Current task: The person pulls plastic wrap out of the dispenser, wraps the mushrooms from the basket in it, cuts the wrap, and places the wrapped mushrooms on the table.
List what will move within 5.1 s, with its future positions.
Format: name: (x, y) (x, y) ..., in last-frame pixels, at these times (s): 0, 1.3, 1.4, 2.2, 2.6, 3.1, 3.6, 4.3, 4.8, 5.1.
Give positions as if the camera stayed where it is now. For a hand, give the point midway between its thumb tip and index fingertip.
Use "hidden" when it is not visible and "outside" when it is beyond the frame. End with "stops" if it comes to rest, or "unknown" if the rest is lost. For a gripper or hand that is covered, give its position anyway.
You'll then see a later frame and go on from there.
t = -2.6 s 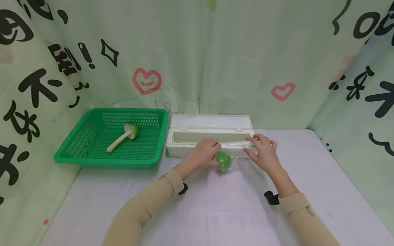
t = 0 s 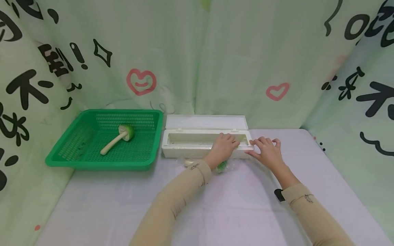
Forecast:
clear plastic wrap sheet: (228, 161) (228, 161) (228, 161) (228, 161) (228, 161) (228, 161) (228, 161) (228, 161) (212, 159) (212, 159)
left hand: (240, 145) (194, 144) (189, 144) (173, 144) stops

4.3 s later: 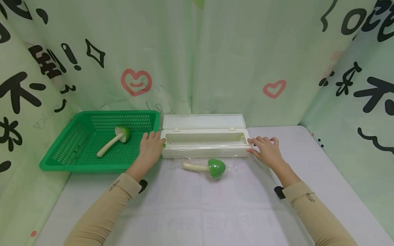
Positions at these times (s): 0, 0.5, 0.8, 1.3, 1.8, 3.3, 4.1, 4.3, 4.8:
left hand: (168, 143) (167, 143) (170, 144) (175, 143) (176, 146) (182, 147) (182, 154) stops

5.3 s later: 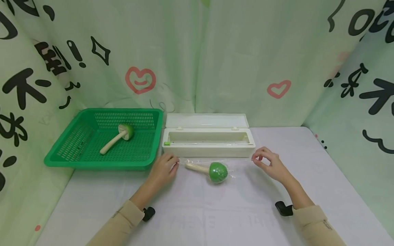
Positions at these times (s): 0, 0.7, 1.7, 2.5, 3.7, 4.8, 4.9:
left hand: (184, 162) (184, 177) (196, 157) (214, 166) (215, 169) (192, 169) (189, 169)
right hand: (257, 159) (253, 180) (248, 158) (233, 169) (226, 164) (220, 166) (220, 166)

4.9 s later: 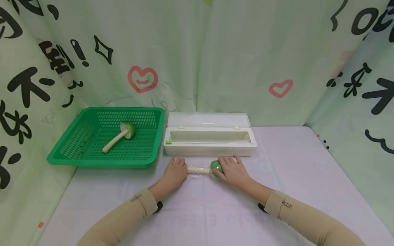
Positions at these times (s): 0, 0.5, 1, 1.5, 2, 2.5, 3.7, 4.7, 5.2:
left hand: (190, 168) (198, 167) (202, 167) (202, 159) (202, 166) (203, 169) (198, 168) (207, 170) (216, 169)

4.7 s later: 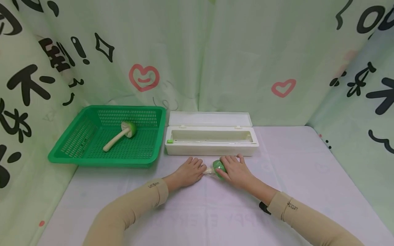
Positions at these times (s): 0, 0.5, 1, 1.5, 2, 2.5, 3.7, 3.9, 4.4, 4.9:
green-capped toy mushroom: (213, 169) (214, 169) (214, 169) (214, 169) (214, 169) (212, 169) (245, 162) (264, 163) (296, 163) (301, 168)
clear plastic wrap sheet: (211, 170) (215, 169) (215, 169) (215, 169) (214, 169) (209, 170) (242, 162) (260, 164) (293, 163) (298, 168)
left hand: (209, 170) (218, 168) (218, 168) (217, 169) (218, 168) (202, 169) (231, 165) (250, 165) (279, 162) (285, 168)
right hand: (223, 165) (223, 164) (223, 164) (223, 165) (223, 165) (223, 164) (256, 154) (275, 155) (306, 154) (312, 158)

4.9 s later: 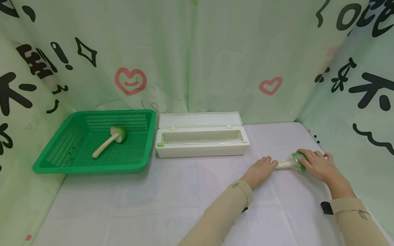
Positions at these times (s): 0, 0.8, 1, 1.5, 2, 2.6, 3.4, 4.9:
left hand: (276, 165) (274, 166) (272, 165) (244, 152) (190, 137) (177, 145) (177, 142) (177, 137)
right hand: (301, 154) (301, 151) (300, 150) (297, 146) (258, 134) (234, 138) (242, 135) (243, 131)

